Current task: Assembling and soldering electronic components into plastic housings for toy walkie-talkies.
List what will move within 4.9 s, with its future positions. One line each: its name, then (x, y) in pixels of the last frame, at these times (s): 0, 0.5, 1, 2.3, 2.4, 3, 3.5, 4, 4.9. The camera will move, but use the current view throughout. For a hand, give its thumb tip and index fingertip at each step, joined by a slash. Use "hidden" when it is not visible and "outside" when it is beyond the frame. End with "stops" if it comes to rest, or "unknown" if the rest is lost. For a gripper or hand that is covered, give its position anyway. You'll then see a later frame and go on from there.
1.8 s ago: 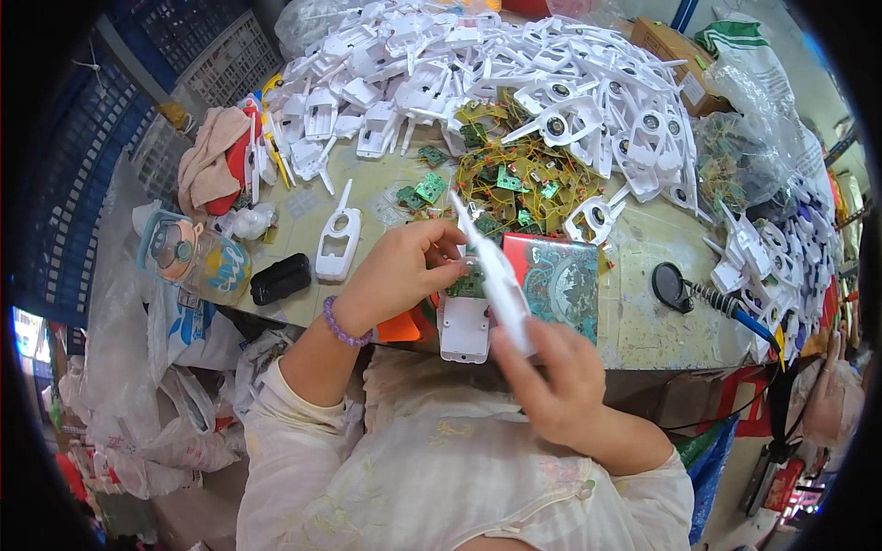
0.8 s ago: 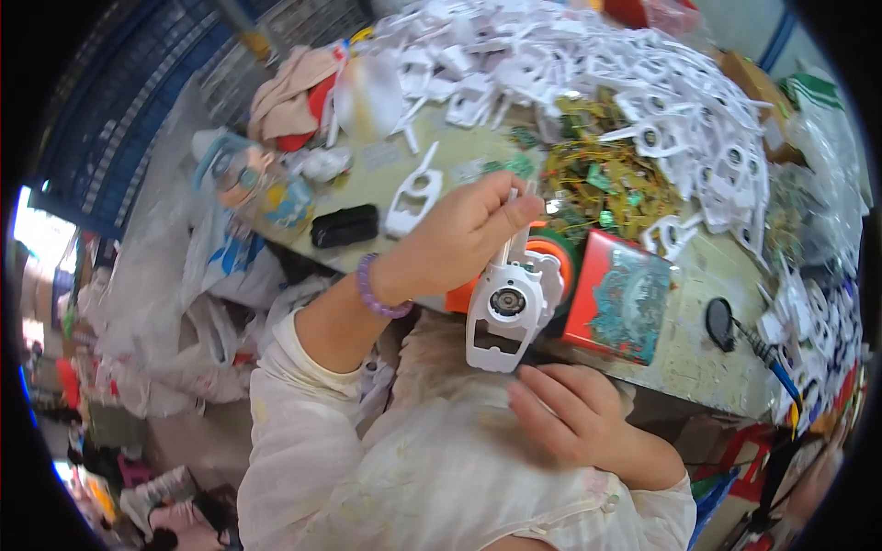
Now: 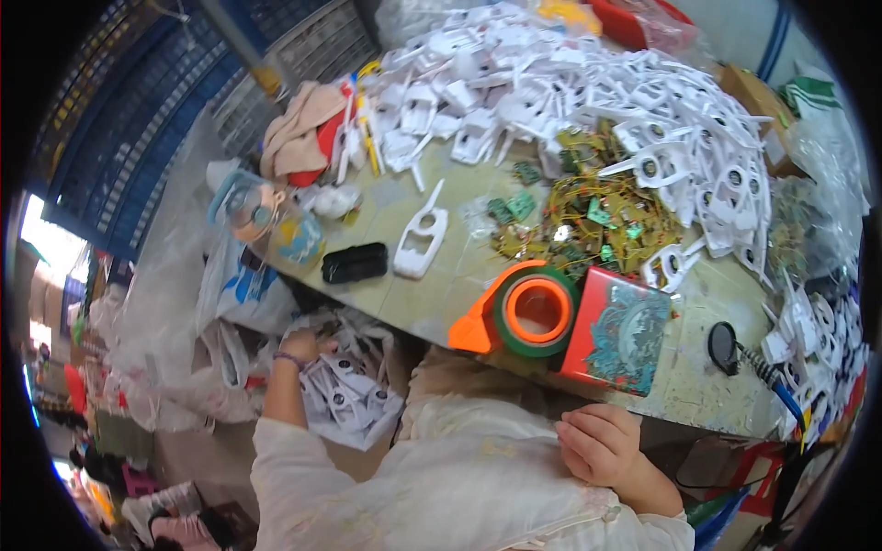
white walkie-talkie back shell: (475, 138) (471, 135) (453, 164) (572, 344) (576, 308) (576, 308) (576, 308) (573, 343) (560, 339)
white walkie-talkie front shell with speaker: hidden hidden hidden (730, 261) (712, 278) (649, 407) (623, 387) (695, 369) (705, 370)
left hand: (337, 344)/(320, 339) (466, 164)/(453, 152) (422, 166)/(421, 166) (520, 364)/(542, 291) (537, 355)/(552, 261) (537, 359)/(613, 332) (573, 439)/(578, 296) (548, 334)/(568, 296) (550, 351)/(568, 312)
right hand: (563, 435)/(561, 425) (574, 444)/(577, 435) (660, 352)/(668, 340) (657, 330)/(660, 293) (645, 355)/(649, 319) (620, 343)/(602, 285) (561, 429)/(607, 338) (687, 366)/(698, 342) (710, 202)/(702, 198)

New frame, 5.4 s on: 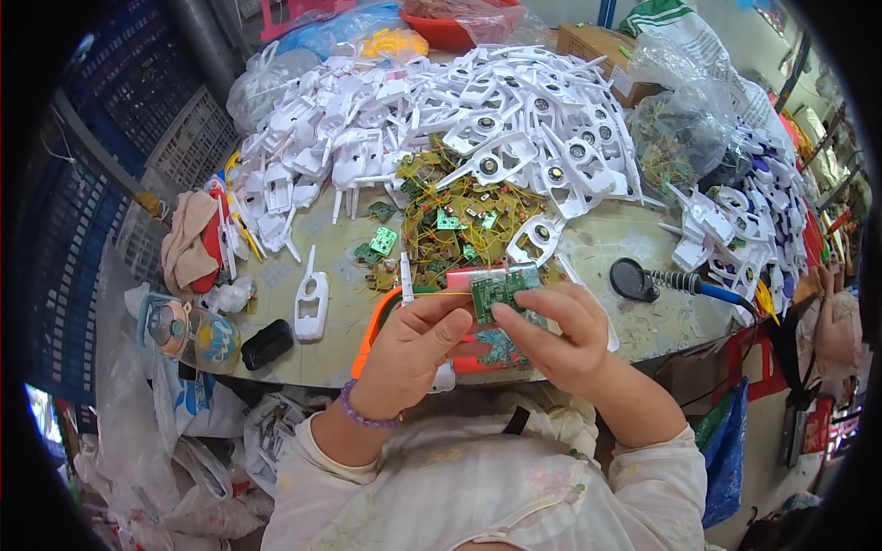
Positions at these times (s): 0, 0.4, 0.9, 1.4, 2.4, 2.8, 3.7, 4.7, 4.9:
white walkie-talkie back shell: (433, 353) (433, 353) (433, 353) (433, 353) (433, 353) (433, 353) (431, 344) (431, 313) (431, 313)
green circuit board with yellow wires: (496, 295) (496, 315) (499, 338) (507, 345) (543, 313) (513, 337) (504, 298) (487, 314) (487, 313)
left hand: (462, 314)/(479, 288) (470, 339)/(481, 301) (492, 372)/(497, 298) (475, 346)/(484, 316) (530, 426)/(550, 399) (488, 382)/(492, 352) (451, 328)/(450, 308) (459, 348)/(456, 335) (462, 351)/(460, 338)
right hand: (514, 324)/(503, 309) (504, 353)/(501, 334) (494, 369)/(502, 339) (510, 355)/(520, 339) (546, 337)/(562, 327) (522, 369)/(525, 361) (513, 298)/(519, 265) (491, 352)/(490, 340) (492, 340)/(494, 322)

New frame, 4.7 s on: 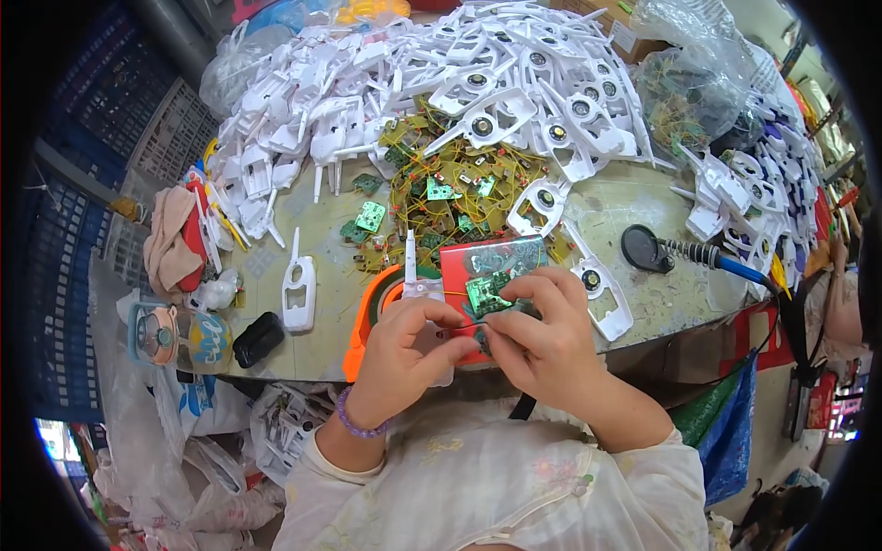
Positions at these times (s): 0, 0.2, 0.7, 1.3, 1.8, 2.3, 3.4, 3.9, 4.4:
blue and black soldering iron: (718, 259) (718, 259) (718, 259) (745, 272) (618, 390) (590, 385) (559, 403) stops
right hand: (495, 338)/(494, 326) (496, 324)/(497, 306) (578, 292)/(587, 272) (768, 278)/(768, 272) (669, 446)/(665, 411) (623, 445)/(627, 405) (567, 471)/(585, 441) stops

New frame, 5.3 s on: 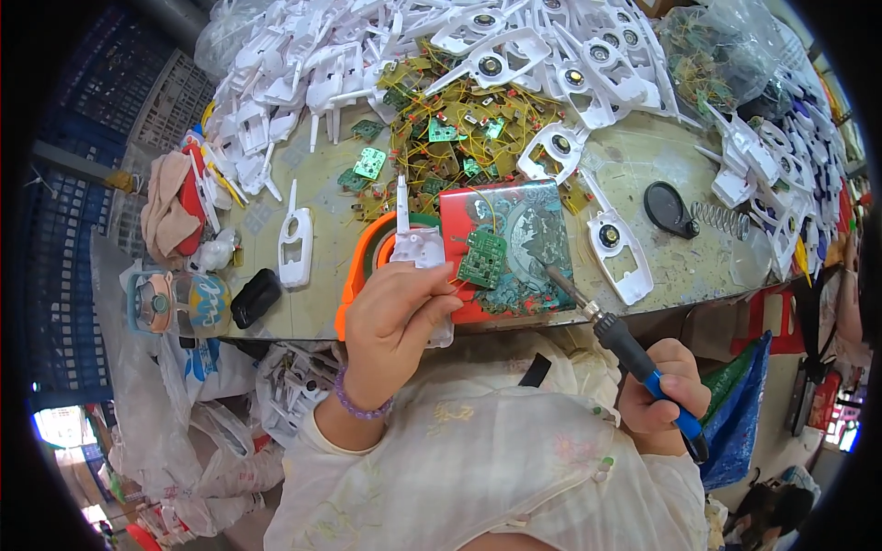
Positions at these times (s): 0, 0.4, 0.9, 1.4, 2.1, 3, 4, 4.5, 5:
white walkie-talkie front shell with speaker: (617, 253) (617, 253) (617, 253) (617, 253) (617, 253) (617, 253) (617, 253) (616, 251) (577, 250)
blue and black soldering iron: (627, 350) (622, 352) (620, 351) (615, 349) (599, 362) (608, 362) (762, 225) (752, 232) (752, 232)
left hand: (451, 306)/(448, 279) (467, 292)/(465, 283) (475, 286)/(477, 278) (478, 286)/(481, 277) (478, 292)/(482, 281) (478, 293)/(482, 282) (478, 291)/(484, 277) (518, 274)/(479, 213) (507, 260)/(482, 218)
right hand: (659, 423)/(668, 381) (654, 423)/(662, 379) (639, 428)/(647, 385) (634, 427)/(644, 384) (600, 444)/(621, 401) (614, 442)/(636, 402) (757, 215)/(764, 219) (607, 278)/(633, 244) (568, 292)/(592, 245)

